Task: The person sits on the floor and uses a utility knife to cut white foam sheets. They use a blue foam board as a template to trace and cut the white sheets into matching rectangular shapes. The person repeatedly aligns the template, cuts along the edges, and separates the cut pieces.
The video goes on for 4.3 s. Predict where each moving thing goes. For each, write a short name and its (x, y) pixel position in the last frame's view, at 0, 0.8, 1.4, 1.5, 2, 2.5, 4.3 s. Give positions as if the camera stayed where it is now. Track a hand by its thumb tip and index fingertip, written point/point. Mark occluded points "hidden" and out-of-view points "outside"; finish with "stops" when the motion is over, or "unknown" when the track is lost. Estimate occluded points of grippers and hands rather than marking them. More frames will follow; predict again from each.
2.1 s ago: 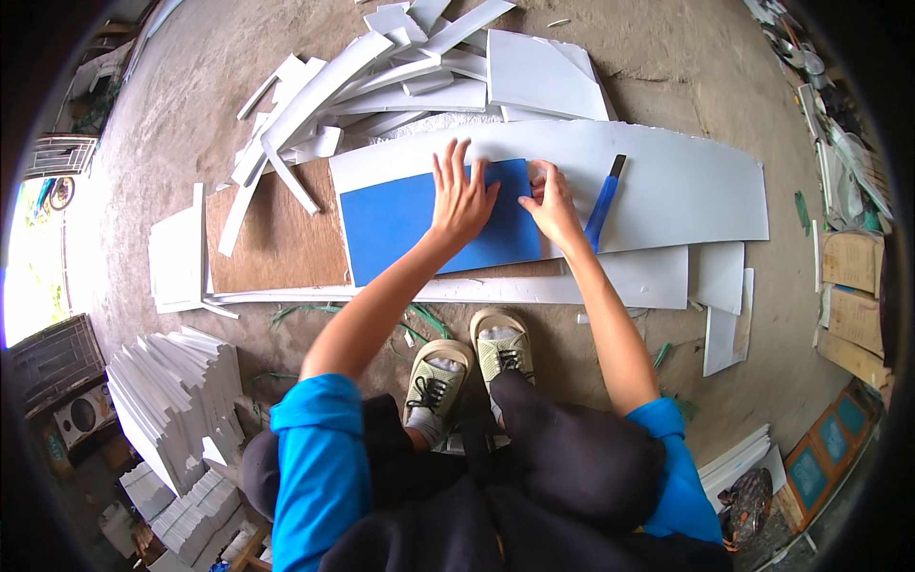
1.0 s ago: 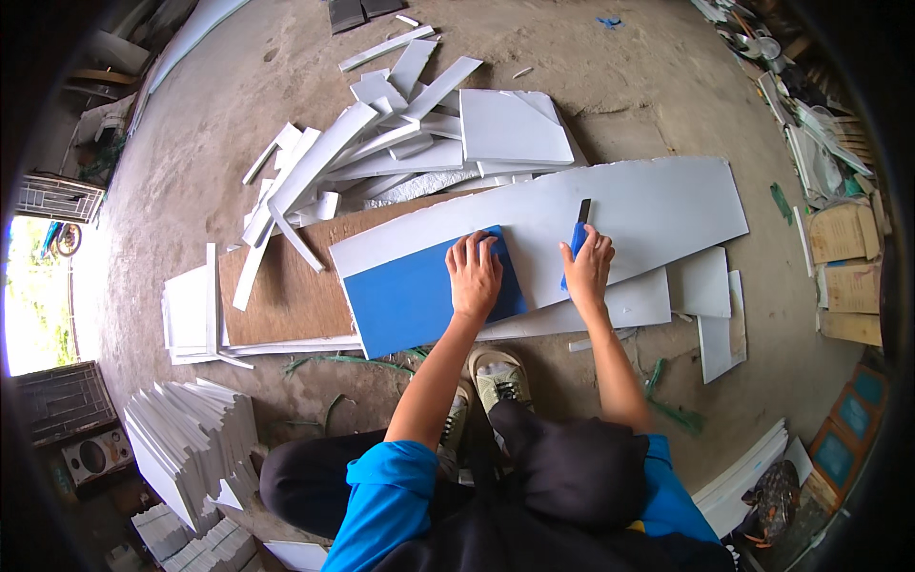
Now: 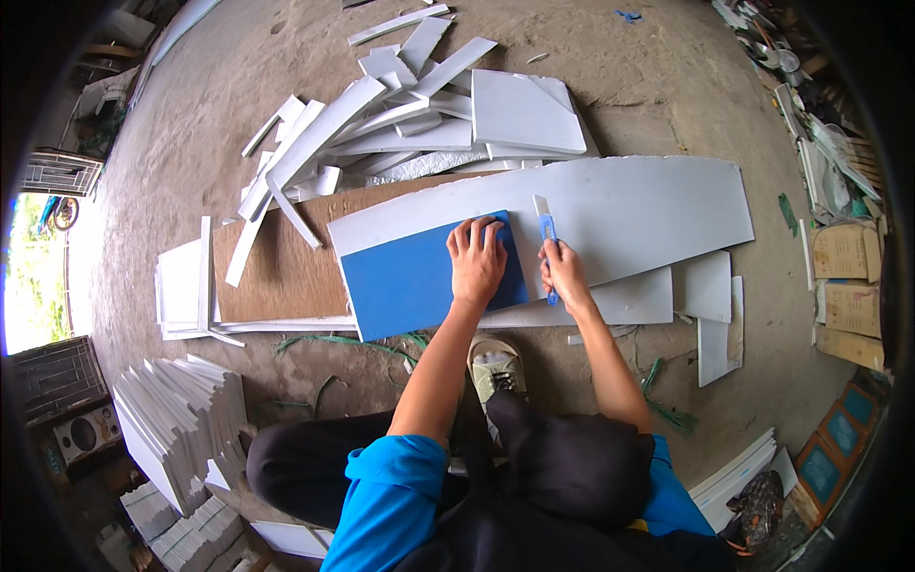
blue rectangular foam template: (433, 276) (435, 276) (435, 278) (433, 277) (435, 276) (435, 276) (432, 245)
blue utility knife: (549, 246) (525, 245) (558, 315) (552, 278) (526, 240) (524, 242) (550, 251)
left hand: (499, 245)/(499, 224) (501, 243)/(502, 217) (498, 240)/(498, 216) (497, 242)/(498, 217) (506, 246)/(500, 218) (508, 248)/(502, 217) (388, 262)/(329, 264)
right hand: (545, 240)/(541, 258) (515, 236)/(524, 239) (540, 302)/(549, 296) (533, 269)/(542, 259) (514, 231)/(523, 227) (514, 230)/(521, 225) (536, 256)/(529, 250)

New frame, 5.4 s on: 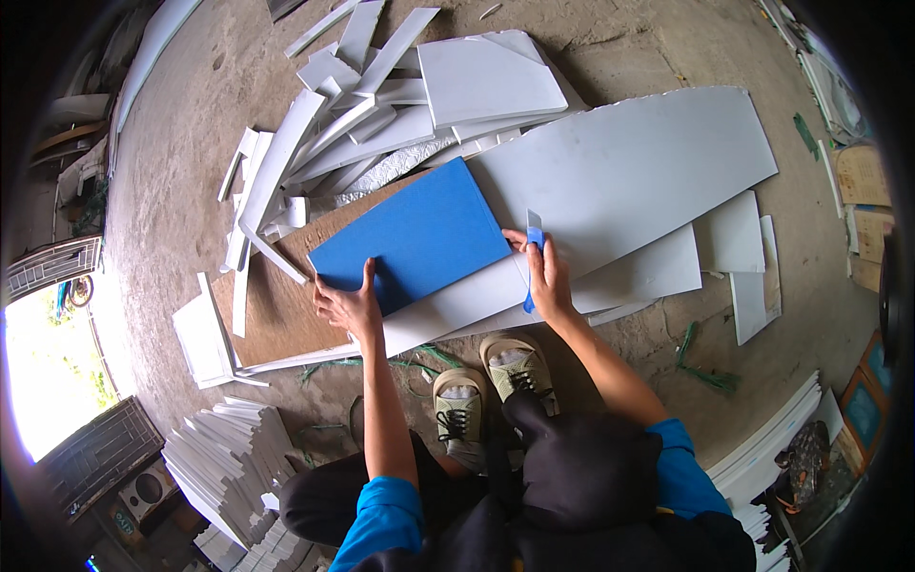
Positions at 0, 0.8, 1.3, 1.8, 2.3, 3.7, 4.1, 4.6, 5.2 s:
blue utility knife: (533, 257) (538, 256) (537, 258) (498, 191) (531, 256) (559, 309) (497, 196) (498, 196) (549, 301)
left hand: (373, 263)/(314, 278) (463, 167)/(455, 157) (460, 166)/(454, 155) (458, 161)/(448, 165) (459, 161)/(446, 163) (457, 156)/(447, 160) (453, 156)/(449, 166) (454, 154)/(446, 161) (444, 151)/(437, 161)
right hand: (531, 245)/(518, 234) (536, 243)/(527, 241) (534, 247)/(528, 246) (486, 186)/(497, 170) (518, 249)/(525, 241) (543, 292)/(552, 289) (486, 185)/(498, 181) (487, 185)/(493, 181) (540, 296)/(551, 290)

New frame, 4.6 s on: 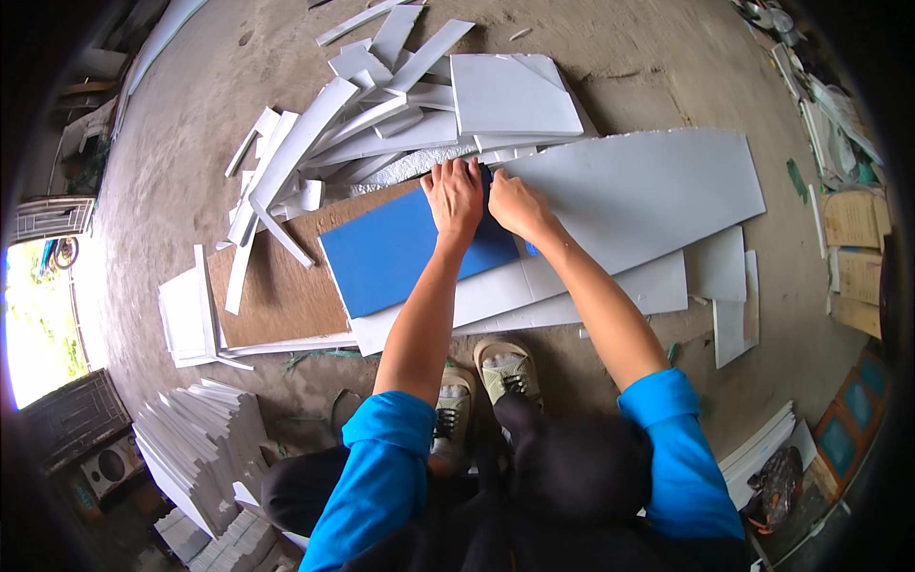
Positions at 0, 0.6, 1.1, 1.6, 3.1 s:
blue rectangular foam template: (417, 243) (413, 239) (402, 242) (400, 242) (352, 244)
blue utility knife: (509, 206) (547, 308) (490, 190) (503, 221) (519, 222)
long white foam sheet: (552, 220) (552, 220) (531, 206) stops
left hand: (473, 162)/(463, 168) (464, 157)/(454, 166) (446, 157)/(442, 166) (446, 156)/(439, 162) (448, 235)/(449, 196)
right hand: (501, 194)/(505, 191) (539, 303)/(549, 298) (474, 178)/(487, 177) (488, 205)/(497, 205) (503, 201)/(509, 208)

